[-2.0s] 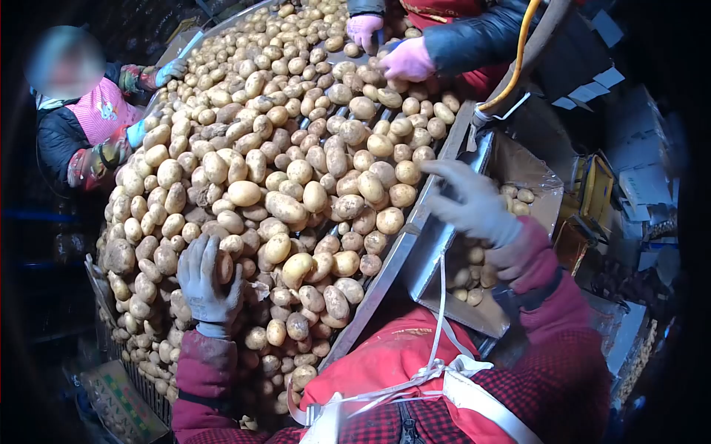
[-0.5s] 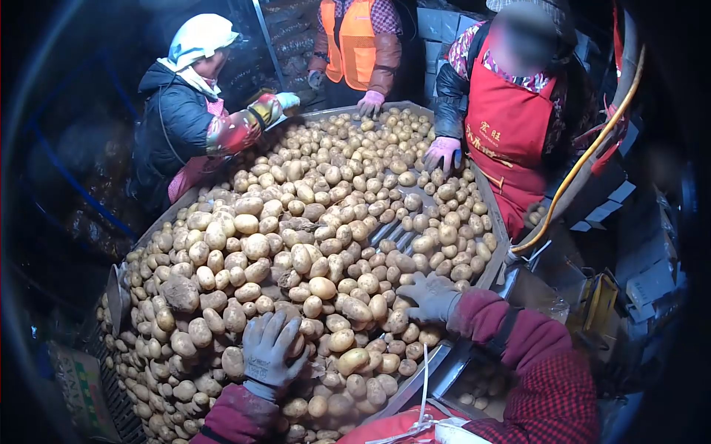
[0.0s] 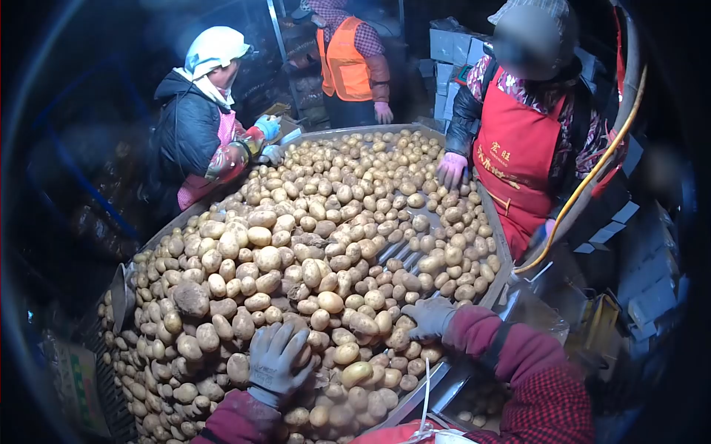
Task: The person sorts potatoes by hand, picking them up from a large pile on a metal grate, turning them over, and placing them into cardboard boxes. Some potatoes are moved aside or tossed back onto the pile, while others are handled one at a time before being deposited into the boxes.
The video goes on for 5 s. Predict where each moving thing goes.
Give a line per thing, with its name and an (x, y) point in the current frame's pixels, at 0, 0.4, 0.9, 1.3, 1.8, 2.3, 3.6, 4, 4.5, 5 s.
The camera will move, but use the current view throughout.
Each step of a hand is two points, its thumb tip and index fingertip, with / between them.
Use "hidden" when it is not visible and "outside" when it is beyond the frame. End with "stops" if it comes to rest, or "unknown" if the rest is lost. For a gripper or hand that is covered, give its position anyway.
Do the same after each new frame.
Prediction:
left hand: (311, 363)/(304, 332) (312, 363)/(303, 331) (311, 362)/(304, 331) (314, 363)/(306, 335) (311, 363)/(304, 331) (310, 360)/(304, 333) (315, 364)/(305, 333) (315, 365)/(309, 333) (376, 328)/(390, 297) (346, 268)/(340, 247)
right hand: (408, 336)/(407, 314) (407, 336)/(405, 312) (408, 335)/(406, 311) (409, 335)/(406, 314) (408, 337)/(408, 318) (408, 337)/(407, 317) (502, 357)/(517, 335) (436, 340)/(444, 320) (427, 341)/(433, 322) (429, 341)/(434, 321)

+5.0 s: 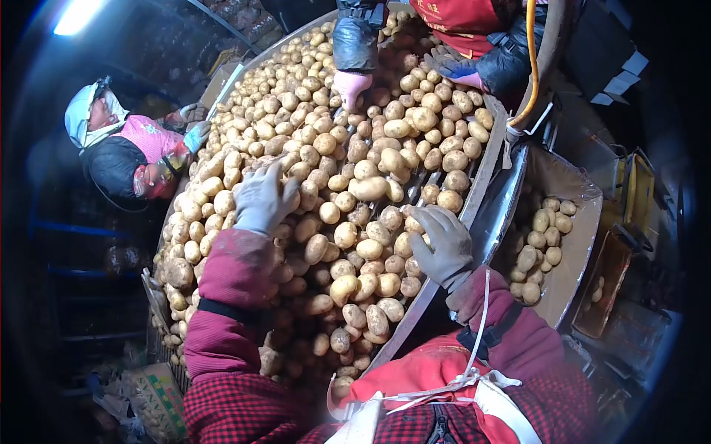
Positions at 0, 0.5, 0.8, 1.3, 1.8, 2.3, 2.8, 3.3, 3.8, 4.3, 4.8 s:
smooth round yellow potato: hidden hidden hidden hidden hidden (438, 225) (420, 235) (419, 236) (419, 238) (418, 238) (422, 231)
left hand: (294, 180)/(282, 160) (375, 248)/(368, 213) (365, 184)/(367, 160) (373, 177)/(373, 150) (378, 203)/(368, 166) (348, 315)/(328, 270) (358, 284)/(351, 246) (336, 172)/(326, 140) (312, 183)/(296, 164) (343, 256)/(342, 229) (428, 278)/(434, 229)
right hand: (414, 235)/(413, 209) (414, 233)/(414, 210) (412, 236)/(412, 210) (413, 235)/(414, 210) (417, 234)/(421, 204) (455, 205)/(428, 200) (413, 236)/(415, 209) (411, 240)/(416, 208) (408, 242)/(412, 214) (408, 241)/(411, 212) (413, 259)/(394, 240)

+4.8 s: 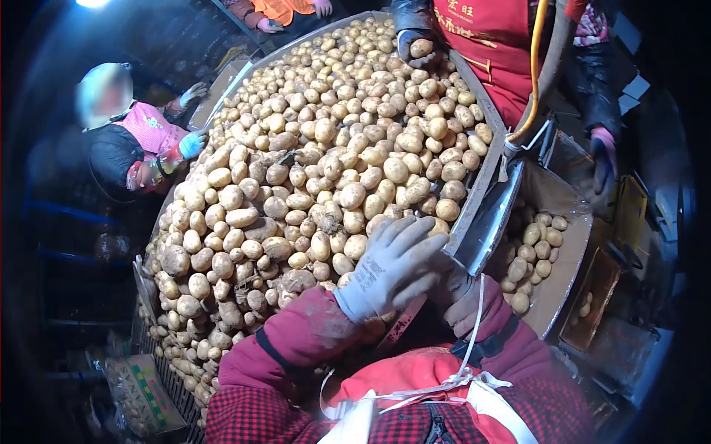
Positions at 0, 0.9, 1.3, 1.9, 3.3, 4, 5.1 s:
smooth round yellow potato: (420, 235) (428, 223) (426, 225) (423, 226) (425, 225) (432, 304) (429, 315)
oval pale yellow potato: hidden hidden hidden hidden hidden (376, 277) (421, 285)
left hand: (425, 277)/(433, 230) (369, 173)/(380, 132) (353, 220)/(365, 184) (330, 211)/(320, 184) (385, 296)/(384, 276) (386, 288)/(369, 264) (335, 269)/(328, 257)
right hand: (410, 260)/(392, 241) (424, 214)/(432, 186) (425, 212)/(430, 188) (424, 210)/(427, 187) (426, 208)/(424, 191) (418, 276)/(406, 255) (436, 277)/(407, 268)

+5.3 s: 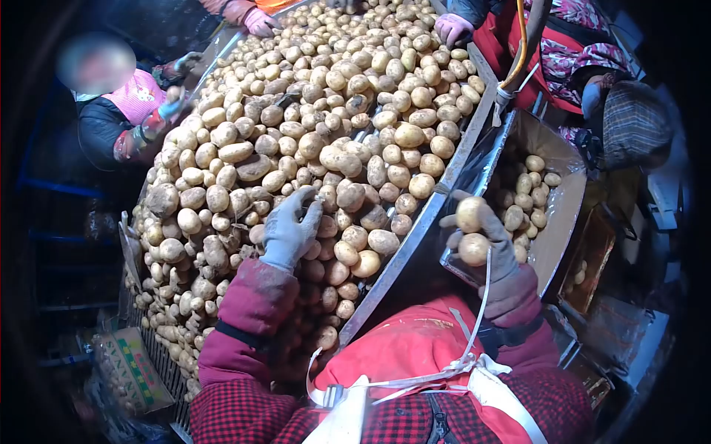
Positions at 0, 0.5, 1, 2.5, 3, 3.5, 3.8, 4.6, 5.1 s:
oval brownish potato: hidden hidden (400, 212) (420, 221) (417, 224) (481, 228) (509, 255) hidden hidden
oval tan potato: hidden hidden hidden (408, 190) (408, 195) (480, 197) (513, 231) hidden hidden
left hand: (319, 202)/(312, 190) (375, 213)/(369, 178) (341, 148)/(321, 122) (396, 220)/(389, 176) (380, 242)/(376, 206) stops
right hand: (486, 204)/(457, 198) (509, 217)/(510, 201) (405, 185)/(385, 204) (424, 182)/(394, 174) (424, 182)/(398, 176) (504, 189)/(475, 177) (525, 229)/(511, 224) (519, 193)/(526, 185) (495, 188)/(494, 176)

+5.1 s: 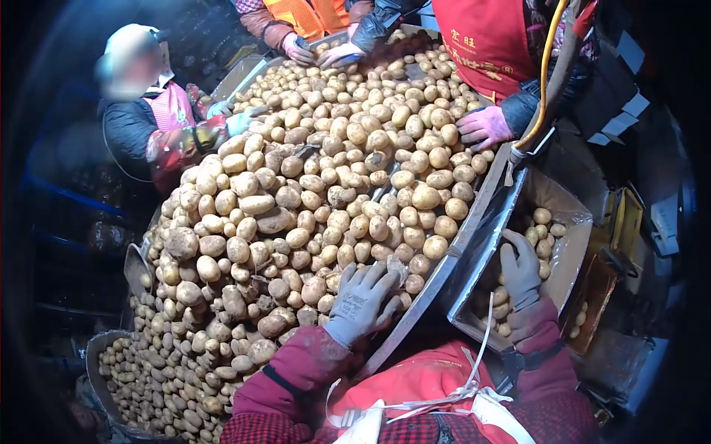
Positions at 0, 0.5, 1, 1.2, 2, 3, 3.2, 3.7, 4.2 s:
large mud-caked potato: (182, 243) (182, 243) (182, 243) (182, 243) (182, 243) (365, 215) (400, 216) (384, 233) (374, 227)
left hand: (396, 301)/(394, 272) (386, 299)/(387, 270) (251, 160)/(237, 146) (258, 154)/(244, 148) (370, 259)/(361, 229) (344, 208)/(333, 180) (376, 248)/(342, 182) (401, 248)/(386, 201) (359, 193)/(346, 174)
right hand: (503, 249)/(504, 237) (424, 221)/(420, 210) (426, 221)/(421, 209) (427, 219)/(422, 207) (426, 220)/(420, 209) (370, 232)/(383, 189) (420, 199)/(390, 203) (394, 200)/(359, 210) (381, 208)/(377, 213)

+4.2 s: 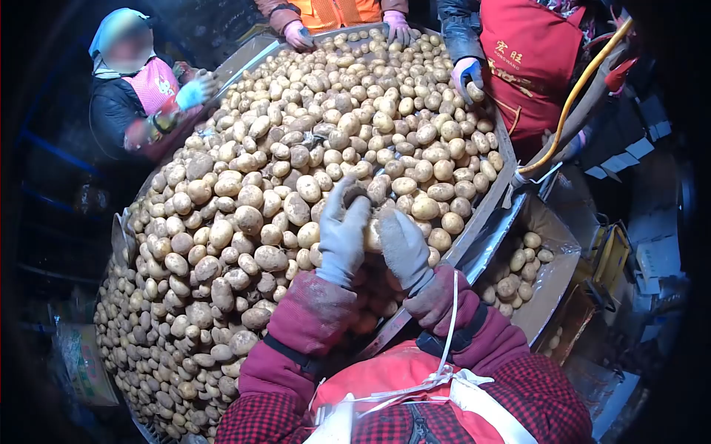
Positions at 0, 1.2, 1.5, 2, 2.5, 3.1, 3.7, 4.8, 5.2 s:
large mud-caked potato: (373, 233) (376, 231) (368, 220) (386, 238) (378, 234) (380, 230) (381, 238) (359, 269) (428, 298)
left hand: (363, 197)/(351, 175) (360, 206)/(370, 207) (380, 226)/(360, 197) (406, 265)/(386, 205) (351, 201)/(361, 184) (399, 245)/(369, 202) (373, 215)/(374, 207) (387, 255)/(376, 224) (404, 254)/(412, 244)
right hand: (383, 216)/(377, 218) (388, 211)/(373, 207) (384, 214)/(377, 195) (386, 235)/(371, 212) (389, 211)/(365, 220) (403, 209)/(382, 211) (394, 222)/(378, 219) (400, 241)/(372, 235) (460, 263)/(411, 264)

